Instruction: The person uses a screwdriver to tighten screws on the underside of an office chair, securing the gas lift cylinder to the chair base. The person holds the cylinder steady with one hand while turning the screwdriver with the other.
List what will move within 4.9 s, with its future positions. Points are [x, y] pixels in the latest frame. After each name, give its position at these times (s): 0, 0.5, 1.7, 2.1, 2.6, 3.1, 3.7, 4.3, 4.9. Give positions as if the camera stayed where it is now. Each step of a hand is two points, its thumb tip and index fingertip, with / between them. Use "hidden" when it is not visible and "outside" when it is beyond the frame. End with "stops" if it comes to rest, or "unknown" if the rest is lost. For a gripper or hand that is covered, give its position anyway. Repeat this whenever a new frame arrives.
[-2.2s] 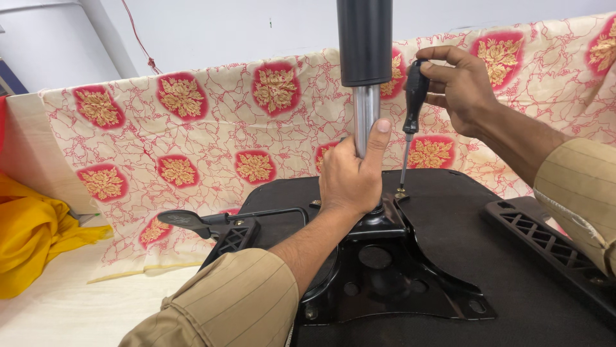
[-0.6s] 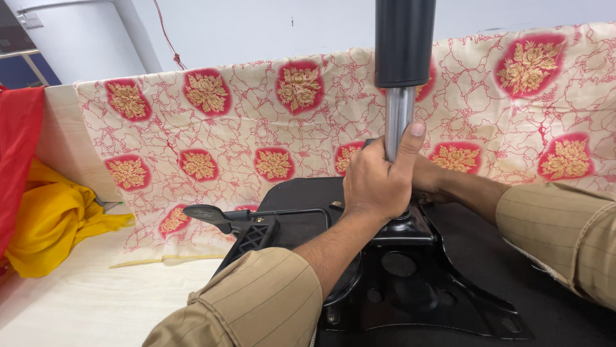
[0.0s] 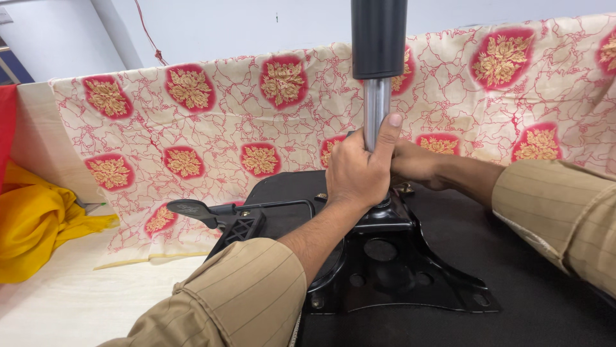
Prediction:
black-handled screwdriver: hidden hidden hidden hidden hidden hidden [371, 319] [472, 219] [450, 228]
black office chair with gas lift: [387, 241] [394, 241] [520, 234] [530, 230] [485, 239] [481, 234] [585, 241] [571, 279] [460, 285]
left hand: [399, 118]/[391, 145] [405, 120]/[390, 156] [319, 208]/[323, 216] [388, 246]/[389, 246] [394, 245]/[394, 243] [397, 243]/[396, 239] [420, 288]/[419, 298] [516, 204]/[494, 222] [464, 213]/[413, 175]
right hand: [373, 166]/[365, 167] [387, 64]/[381, 52] [606, 32]/[605, 39] [609, 9]/[599, 23] [591, 41]/[571, 76] [609, 37]/[579, 69] outside [568, 104]/[575, 105] [424, 122]/[420, 120]

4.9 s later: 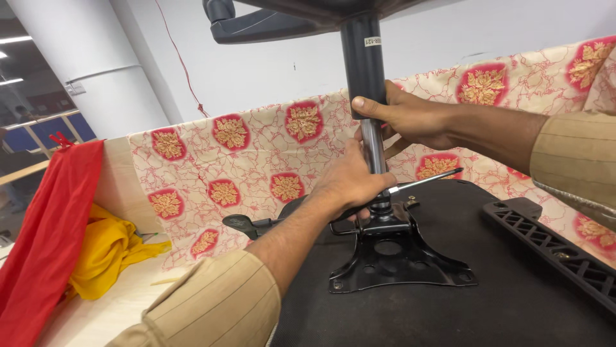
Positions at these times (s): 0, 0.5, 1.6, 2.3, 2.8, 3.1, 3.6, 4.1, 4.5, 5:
black-handled screwdriver: [385, 194] [379, 194] [398, 120] [397, 112] [382, 108] [381, 112] [377, 111] [381, 112] [377, 113] [392, 105]
black office chair with gas lift: [393, 243] [380, 248] [348, 228] [348, 235] [345, 233] stops
brass screw: [411, 200] [411, 200] [411, 200] [411, 200] [372, 182] [371, 181] stops
left hand: [392, 178]/[355, 150] [368, 174]/[348, 156] [346, 128]/[327, 107] [344, 130]/[322, 105] [346, 132]/[326, 124] [347, 131]/[329, 124] [345, 133]/[329, 127] [348, 136]/[329, 121] [347, 136]/[329, 119] [347, 137]/[330, 115]
right hand: [352, 98]/[361, 100] [349, 154]/[360, 133] [386, 105]/[384, 97] [396, 67]/[392, 80] [382, 68]/[382, 70] [380, 71]/[382, 74] [385, 75]/[375, 87] [394, 73]/[382, 88] [388, 79]/[371, 93] [381, 76]/[379, 92]

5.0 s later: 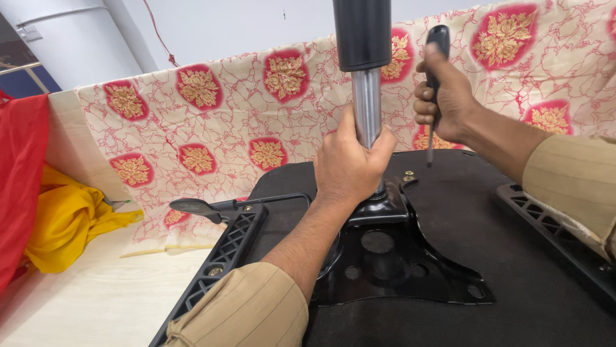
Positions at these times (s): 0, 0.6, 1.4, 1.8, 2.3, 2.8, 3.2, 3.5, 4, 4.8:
black-handled screwdriver: [433, 92] [412, 159] [411, 159] [410, 160] [410, 160] [409, 160] [416, 144] [412, 159] [409, 165] [469, 142]
brass screw: [409, 175] [409, 179] [405, 176] hidden hidden hidden [409, 180] hidden hidden [466, 163]
left hand: [388, 129]/[367, 106] [388, 132]/[370, 113] [387, 132]/[371, 115] [386, 133]/[372, 119] [388, 132]/[369, 111] [387, 132]/[373, 117] [388, 133]/[369, 111] [388, 130]/[370, 112] [387, 132]/[368, 109] [383, 130]/[365, 118]
right hand: [422, 59]/[418, 77] [406, 180]/[416, 178] [409, 179]/[409, 178] [408, 180]/[413, 178] [408, 180]/[413, 179] [409, 178]/[415, 175] [412, 163]/[419, 163] [404, 180]/[416, 177] [410, 177]/[417, 174] [470, 162]/[462, 158]

